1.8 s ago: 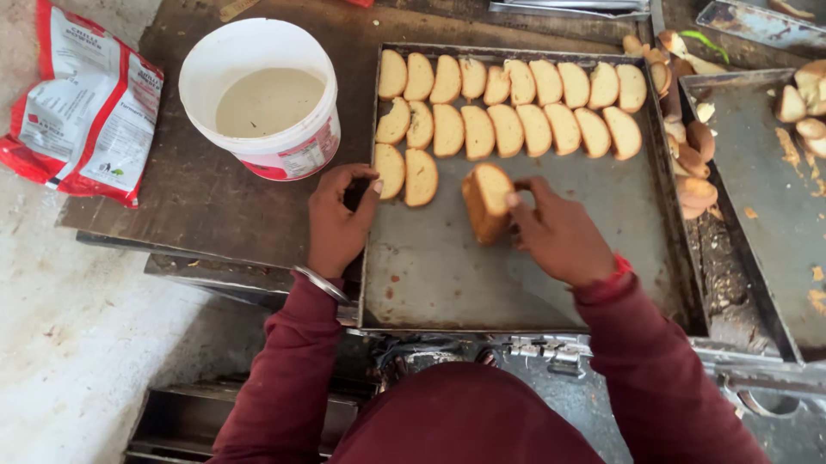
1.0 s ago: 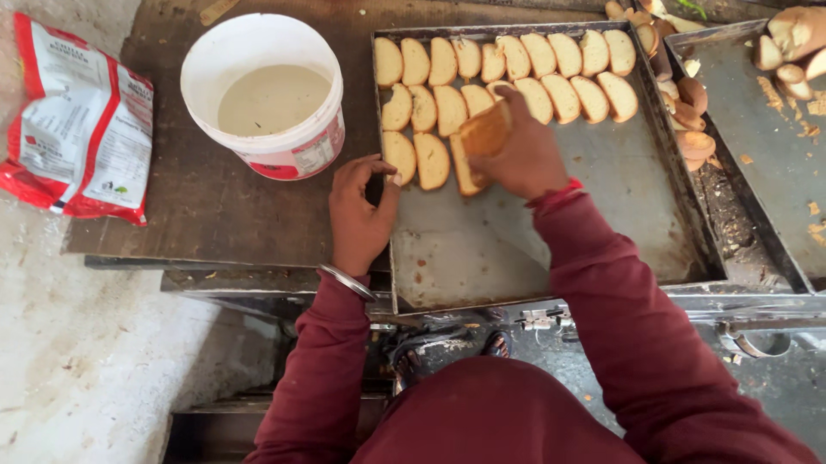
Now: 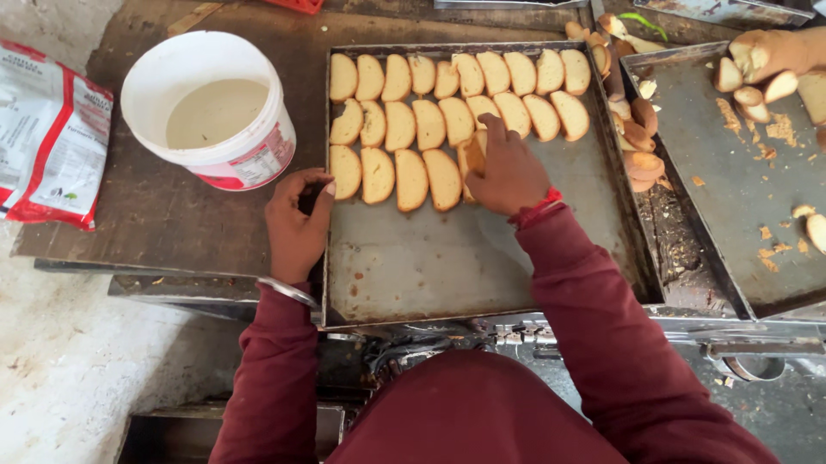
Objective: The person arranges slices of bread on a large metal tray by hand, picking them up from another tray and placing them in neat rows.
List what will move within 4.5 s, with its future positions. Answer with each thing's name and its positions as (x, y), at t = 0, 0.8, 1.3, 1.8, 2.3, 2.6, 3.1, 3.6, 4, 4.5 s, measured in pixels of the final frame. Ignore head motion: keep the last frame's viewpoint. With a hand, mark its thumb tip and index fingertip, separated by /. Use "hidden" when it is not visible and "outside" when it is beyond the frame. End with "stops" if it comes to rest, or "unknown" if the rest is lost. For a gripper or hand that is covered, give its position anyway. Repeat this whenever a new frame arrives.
stack of bread slices: (476, 155) (509, 144) (543, 147) (515, 170) (547, 133) (559, 146) (588, 143) (576, 154) (615, 127) hidden
right hand: (472, 174)/(486, 117) (495, 164)/(513, 119) (529, 157)/(543, 128) (505, 182)/(513, 163) (532, 144)/(547, 118) (549, 155)/(569, 119) (567, 157)/(586, 122) (562, 161)/(576, 127) (586, 134)/(608, 109) (624, 129)/(630, 124)

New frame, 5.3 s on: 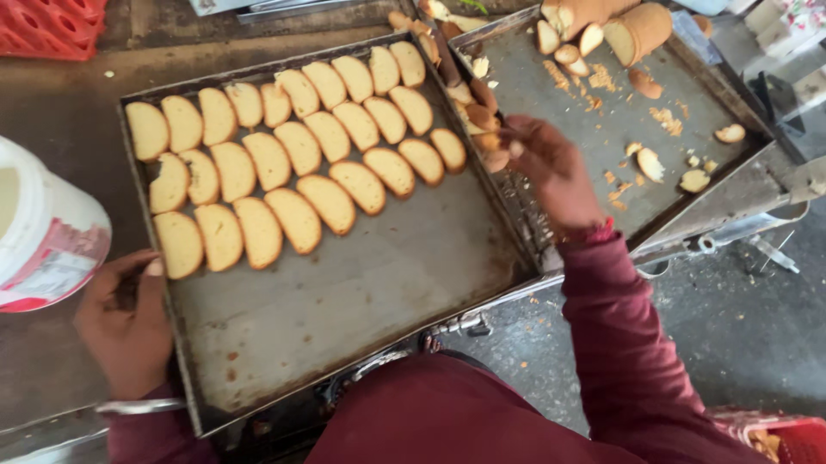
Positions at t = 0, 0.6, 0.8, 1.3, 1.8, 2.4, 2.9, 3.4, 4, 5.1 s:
stack of bread slices: (629, 37) (618, 36) (617, 36) (623, 34) (629, 40) (281, 323) (132, 406) (62, 380) (95, 354) (254, 331)
left hand: (154, 268)/(156, 264) (109, 297)/(117, 292) (105, 299)/(115, 294) (94, 301)/(106, 296) (100, 293)/(112, 289) (123, 284)/(125, 277) (122, 284)/(124, 281) (116, 294)/(121, 290) (110, 298)/(113, 295) (113, 292)/(119, 289)
right hand: (517, 149)/(514, 119) (598, 58)/(651, 31) (598, 58)/(648, 33) (604, 50)/(643, 35) (622, 47)/(652, 43) (351, 268)/(336, 255) (257, 369)/(223, 288) (182, 349)/(171, 265) (198, 322)/(191, 239) (289, 312)/(276, 255)

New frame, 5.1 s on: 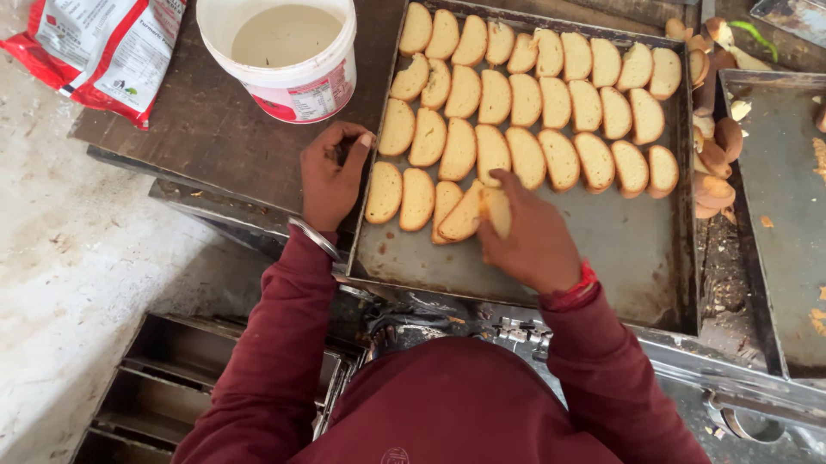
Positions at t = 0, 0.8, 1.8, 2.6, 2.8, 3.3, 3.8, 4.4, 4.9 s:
stack of bread slices: (496, 211) (519, 206) (540, 217) (582, 209) hidden hidden hidden hidden hidden
left hand: (365, 137)/(368, 137) (378, 141)/(370, 129) (398, 220)/(378, 126) (379, 154)/(368, 115) (377, 150)/(369, 113) (375, 148)/(365, 117) (352, 141)/(340, 119) (345, 154)/(337, 151) (350, 152)/(341, 144)
right hand: (478, 224)/(493, 173) (508, 220)/(510, 178) (520, 229)/(532, 179) (557, 215)/(591, 186) (541, 222)/(569, 187) (520, 246)/(552, 185) (820, 184)/outside outside outside

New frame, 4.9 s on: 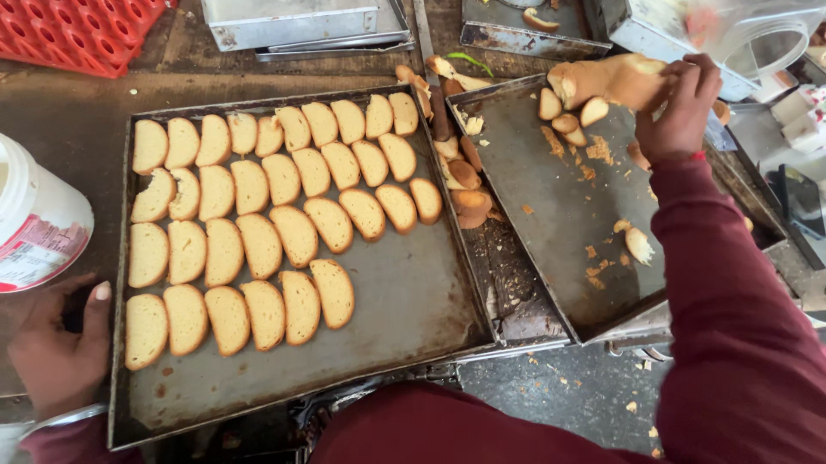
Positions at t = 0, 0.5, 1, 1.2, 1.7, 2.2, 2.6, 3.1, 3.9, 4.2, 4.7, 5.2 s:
stack of bread slices: (638, 85) (593, 218) (584, 224) (598, 219) (590, 244) (352, 275) (328, 276) (370, 262) (366, 263) (407, 254) (448, 239) hidden
right hand: (652, 108)/(671, 83) (616, 213)/(620, 210) (586, 244)/(600, 197) (598, 237)/(618, 197) (593, 250)/(588, 224) (362, 285)/(393, 244) (342, 281)/(366, 243) (374, 270)/(402, 239) (378, 266)/(396, 228) (410, 260)/(429, 230) (444, 243)/(466, 217) (330, 342)/(344, 292)

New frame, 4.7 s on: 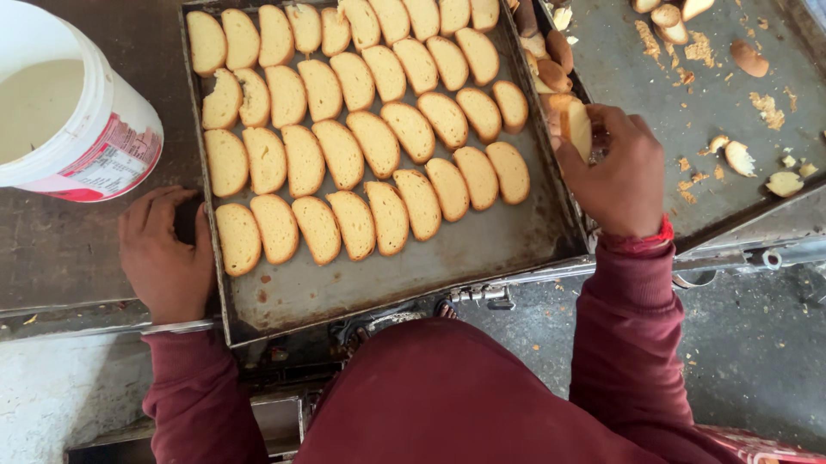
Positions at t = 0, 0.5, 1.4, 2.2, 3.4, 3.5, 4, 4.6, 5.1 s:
bread slice: hidden (451, 228) (246, 305) (279, 288) (269, 307) stops
left hand: (198, 211)/(191, 201) (199, 214)/(185, 204) (189, 218)/(174, 206) (196, 213)/(179, 202) (179, 205)/(183, 203) (176, 205)/(182, 205) (191, 210)/(186, 208) (189, 216)/(185, 215) (184, 215)/(180, 212)
right hand: (555, 142)/(581, 111) (441, 246)/(451, 195) (238, 327)/(247, 293) (323, 303)/(283, 289) outside outside outside outside outside

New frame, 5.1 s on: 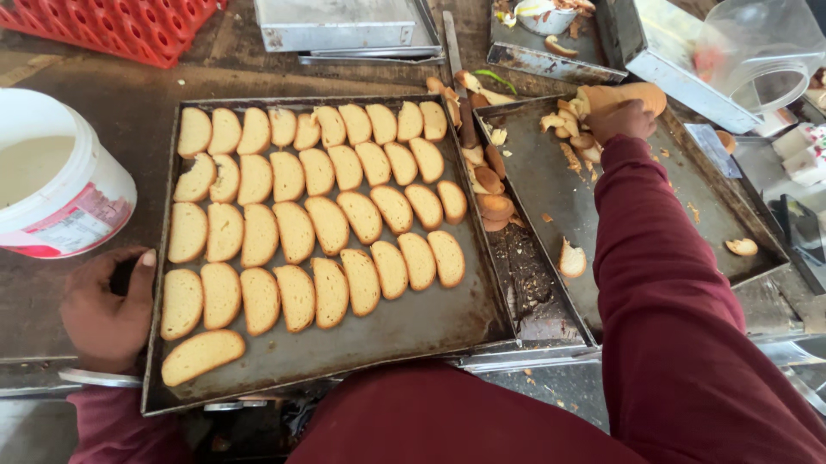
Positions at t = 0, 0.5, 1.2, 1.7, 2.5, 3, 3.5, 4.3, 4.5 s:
stack of bread slices: (604, 102) (608, 100) (596, 102) (622, 125) (590, 212) (585, 211) (584, 208) (624, 222) (612, 227)
right hand: (587, 116)/(628, 106) (588, 117)/(649, 103) (566, 127)/(606, 106) (663, 119)/(629, 120) (580, 221)/(615, 183) (572, 228)/(606, 206) (567, 226)/(602, 200) (602, 232)/(643, 201) (592, 239)/(617, 210)

